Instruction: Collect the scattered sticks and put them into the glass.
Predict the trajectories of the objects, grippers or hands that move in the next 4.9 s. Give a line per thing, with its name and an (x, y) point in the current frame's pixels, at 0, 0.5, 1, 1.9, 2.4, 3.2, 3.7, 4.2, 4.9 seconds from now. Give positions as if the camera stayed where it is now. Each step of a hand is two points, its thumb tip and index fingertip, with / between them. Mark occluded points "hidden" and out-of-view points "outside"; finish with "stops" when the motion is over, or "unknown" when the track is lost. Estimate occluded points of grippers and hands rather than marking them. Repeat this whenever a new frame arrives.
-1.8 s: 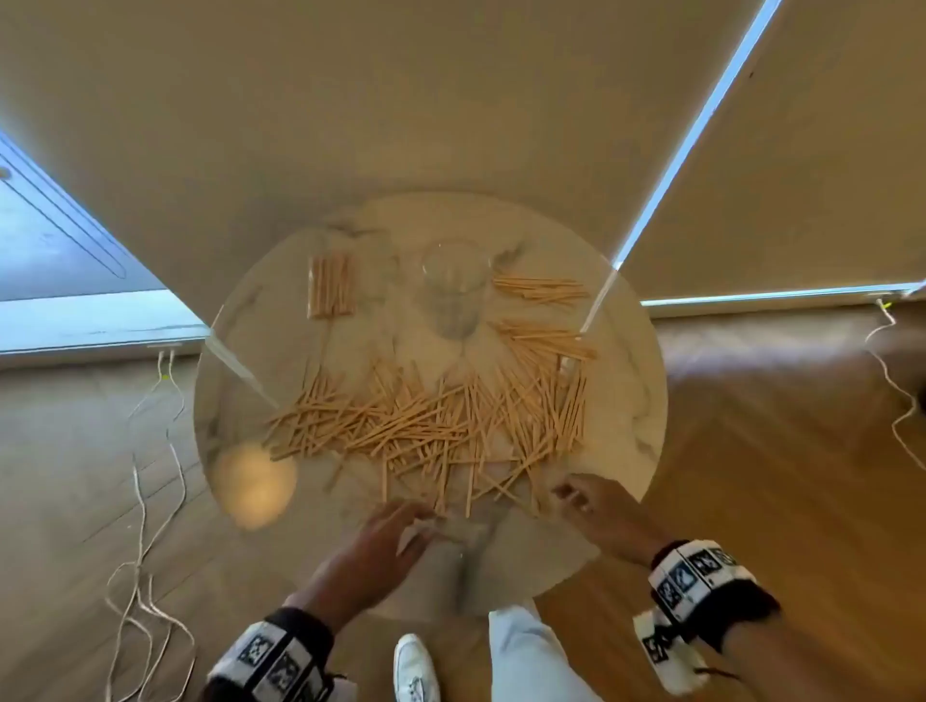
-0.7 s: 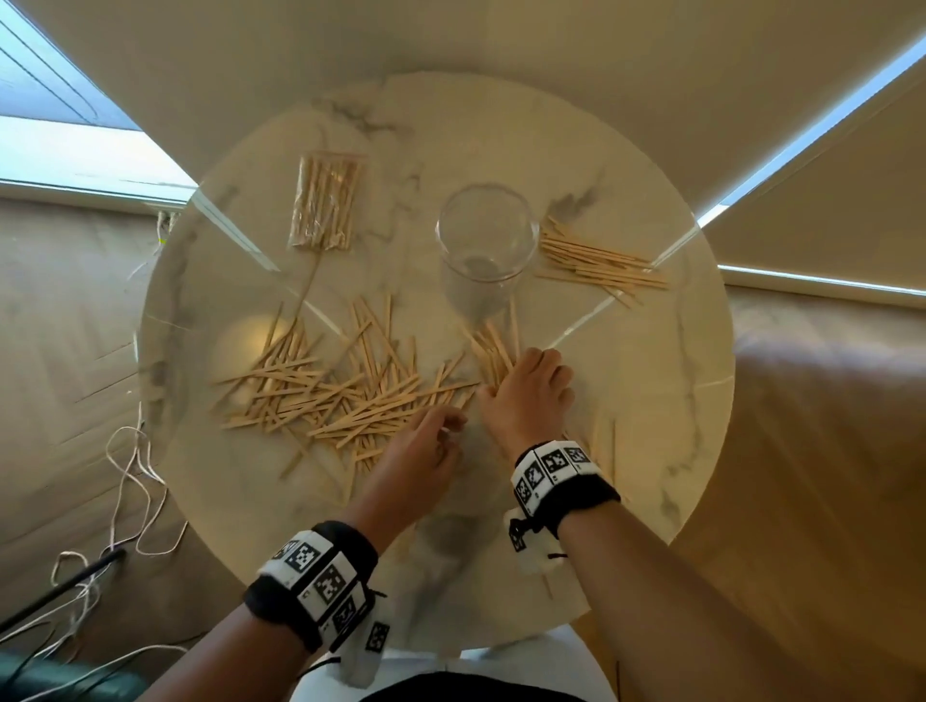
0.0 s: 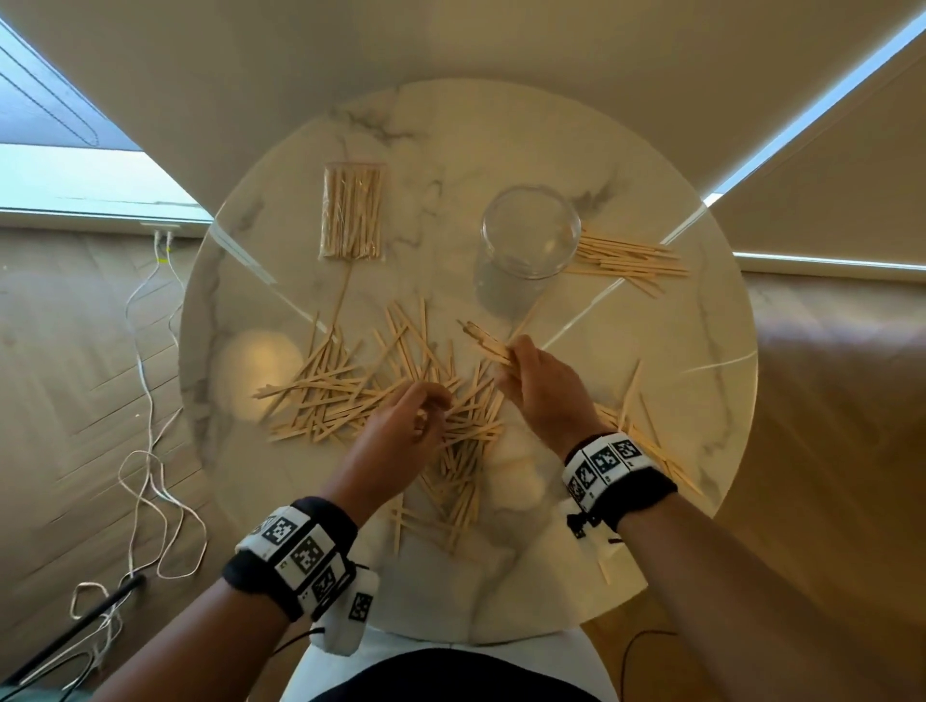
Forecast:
bunch of wooden sticks: (550, 384) (612, 292) (577, 334) (564, 361) (522, 447) (544, 366) (523, 399) (597, 257) (523, 248)
left hand: (443, 416)/(451, 400) (487, 371)/(481, 349) (462, 343)/(494, 341) (409, 348)/(454, 334) (492, 283)/(552, 332) (413, 360)/(466, 288) (520, 262)/(554, 256) (467, 153)/(495, 136) (530, 293)/(502, 195)
right hand: (494, 367)/(511, 360) (594, 233)/(615, 277) (644, 253)/(602, 288) (606, 287)/(575, 334) (459, 431)/(484, 443) (526, 309)/(542, 359) (477, 389)/(489, 407) (549, 219)/(566, 265) (526, 217)/(528, 199)

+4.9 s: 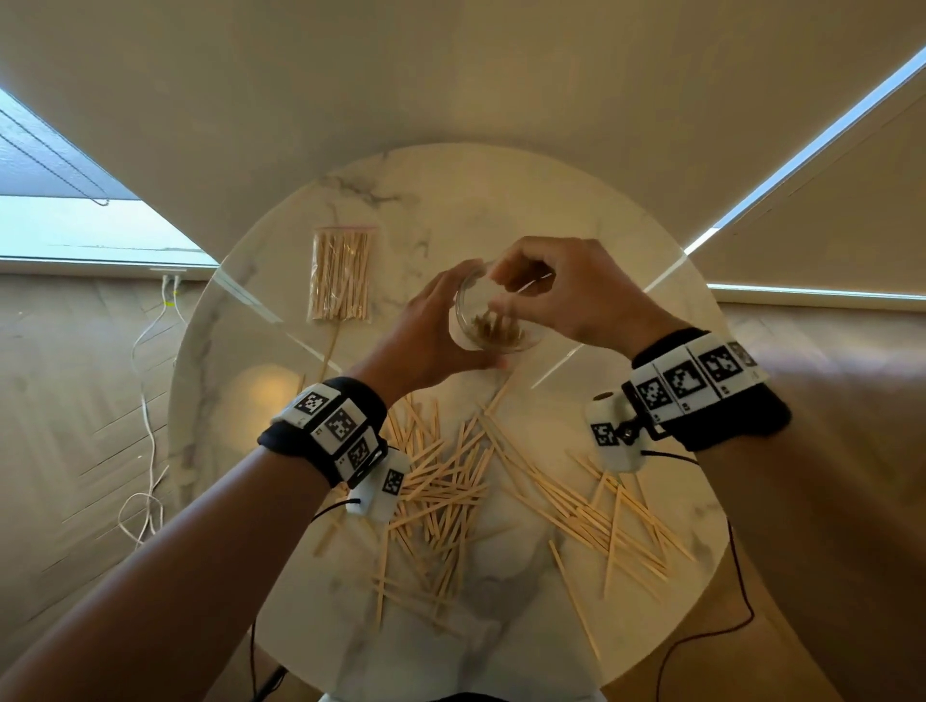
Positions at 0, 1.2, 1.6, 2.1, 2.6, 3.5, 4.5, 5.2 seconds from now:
bunch of wooden sticks: (446, 485) (458, 474) (481, 474) (464, 451) (489, 441) (467, 458) (471, 429) (506, 428)
bunch of wooden sticks: (296, 502) (296, 502) (344, 537) (357, 520) (360, 543) stops
left hand: (506, 365)/(478, 267) (449, 524)/(443, 469) (455, 532)/(452, 482) (393, 477)/(401, 448) (368, 487)/(380, 462) (400, 433)/(395, 428) (304, 406)/(371, 351) (334, 449)/(404, 419)
right hand: (495, 299)/(497, 280) (544, 539)/(575, 516) (509, 527)/(519, 511) (428, 469)/(509, 420) (471, 440)/(500, 419) (415, 457)/(449, 438) (435, 377)/(461, 411) (534, 370)/(540, 410)

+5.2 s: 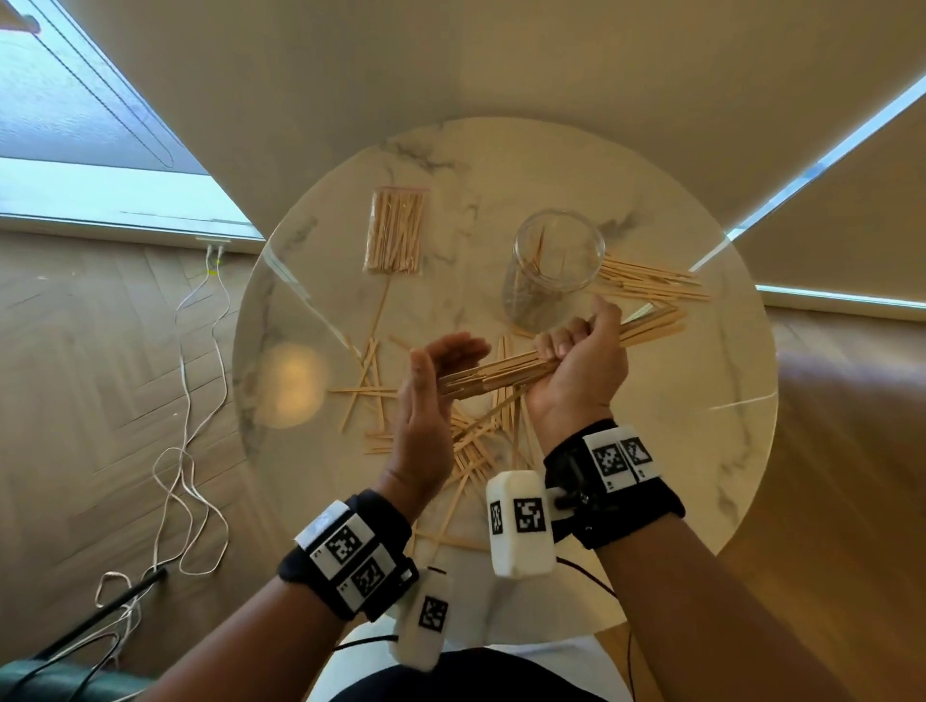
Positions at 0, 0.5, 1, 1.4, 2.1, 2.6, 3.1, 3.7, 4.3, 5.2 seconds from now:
bunch of wooden sticks: (557, 355) (600, 329) (580, 357) (551, 375) (561, 359) (583, 340) (646, 186) (551, 248) (539, 255) (556, 262)
left hand: (410, 351)/(465, 340) (467, 378)/(499, 368) (448, 331)/(481, 301) (446, 276)/(478, 247) (459, 268)/(519, 247) (503, 324)/(527, 281) (564, 320)/(517, 206) (557, 305)/(532, 221) (560, 302)/(531, 216) (508, 345)/(490, 309)
right hand: (589, 299)/(595, 332) (622, 277)/(636, 310) (590, 300)/(607, 337) (508, 351)/(533, 376) (522, 305)/(544, 334) (578, 290)/(585, 328) (623, 138)/(619, 187) (550, 267)/(533, 251) (556, 278)/(536, 283) (653, 284)/(648, 260)

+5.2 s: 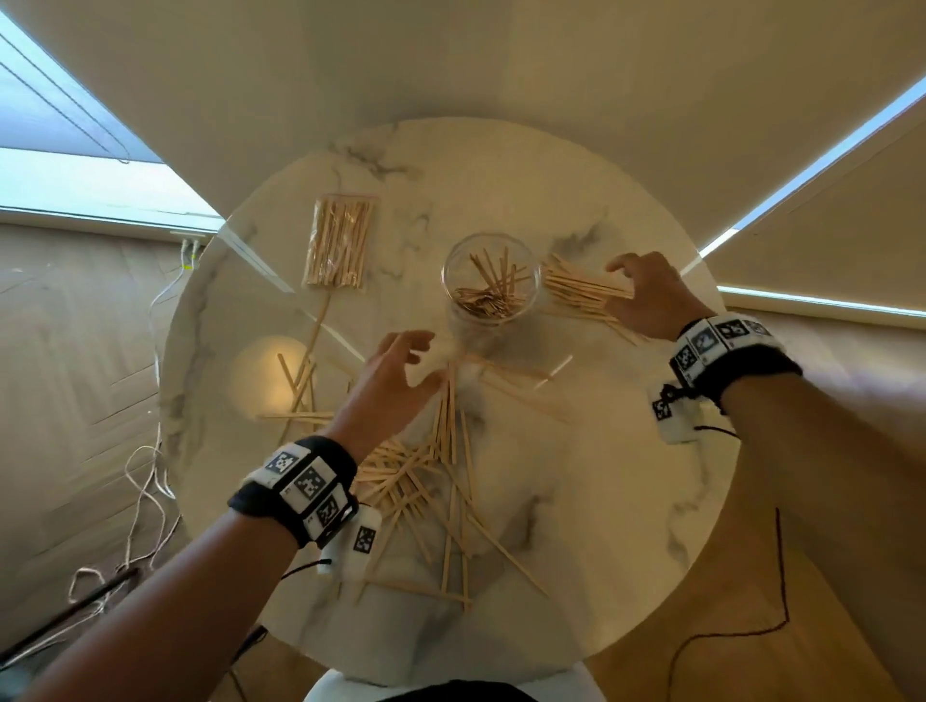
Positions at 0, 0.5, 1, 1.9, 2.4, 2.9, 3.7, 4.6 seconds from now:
bunch of wooden sticks: (593, 292) (536, 389) (508, 398) (524, 411) (553, 412) (536, 442) (542, 393) (487, 242)
left hand: (444, 375)/(429, 333) (503, 433)/(499, 400) (418, 448)/(432, 426) (382, 432)/(411, 421) (448, 403)/(467, 389) (446, 329)/(459, 306) (409, 320)/(477, 298) (493, 337)/(468, 252)
right hand: (608, 308)/(606, 281) (530, 389)/(555, 383) (492, 420)/(525, 392) (515, 414)/(529, 417) (573, 371)/(555, 402) (502, 410)/(519, 455) (509, 333)/(513, 389) (451, 229)/(464, 257)

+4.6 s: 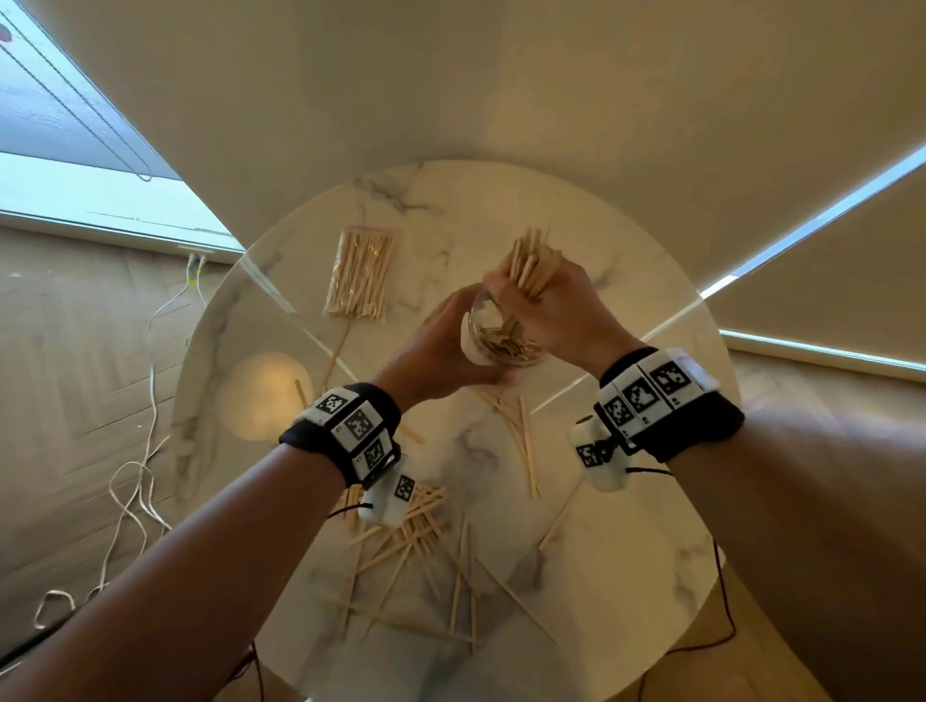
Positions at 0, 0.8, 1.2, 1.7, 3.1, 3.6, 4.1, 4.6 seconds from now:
bunch of wooden sticks: (521, 290) (502, 318) (511, 315) (498, 319) (514, 344) stops
bunch of wooden sticks: (405, 524) (405, 524) (405, 524) (405, 524) (405, 524) (377, 508) (373, 506) (381, 524)
left hand: (516, 378)/(493, 293) (513, 377)/(493, 296) (512, 377)/(493, 294) (509, 380)/(492, 296) (443, 429)/(448, 391) (431, 525)/(438, 496) (333, 453)/(341, 420) (371, 448)/(368, 420)
right hand: (486, 275)/(496, 301) (516, 331)/(499, 310) (502, 297)/(504, 296) (502, 349)/(489, 341) (597, 455)/(590, 456) (501, 434)/(506, 418) (509, 521)/(535, 503) (466, 500)/(487, 481)

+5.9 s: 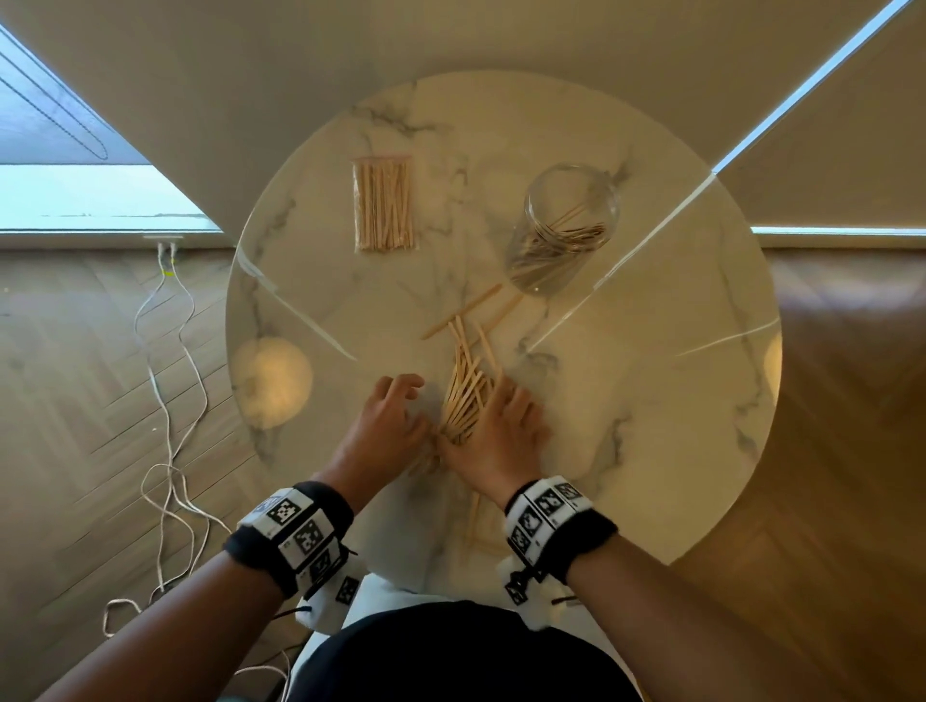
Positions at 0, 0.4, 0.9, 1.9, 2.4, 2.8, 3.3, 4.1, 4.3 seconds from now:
bunch of wooden sticks: (470, 398) (472, 397) (498, 399) (514, 357) (530, 290) (558, 294) (548, 330) (511, 362) (510, 354)
left hand: (422, 415)/(420, 384) (402, 405)/(398, 378) (397, 400)/(399, 376) (416, 362)/(406, 329) (453, 332)/(475, 332) (471, 337)/(513, 376) (442, 317)/(465, 297) (479, 253)/(494, 263) (488, 230)/(509, 232)
right hand: (427, 432)/(506, 375) (461, 420)/(483, 377) (456, 414)/(472, 392) (456, 347)/(488, 353) (489, 244)/(521, 279) (536, 247)/(557, 281) (516, 296)/(512, 330) (466, 343)/(487, 369) (459, 328)/(476, 347)

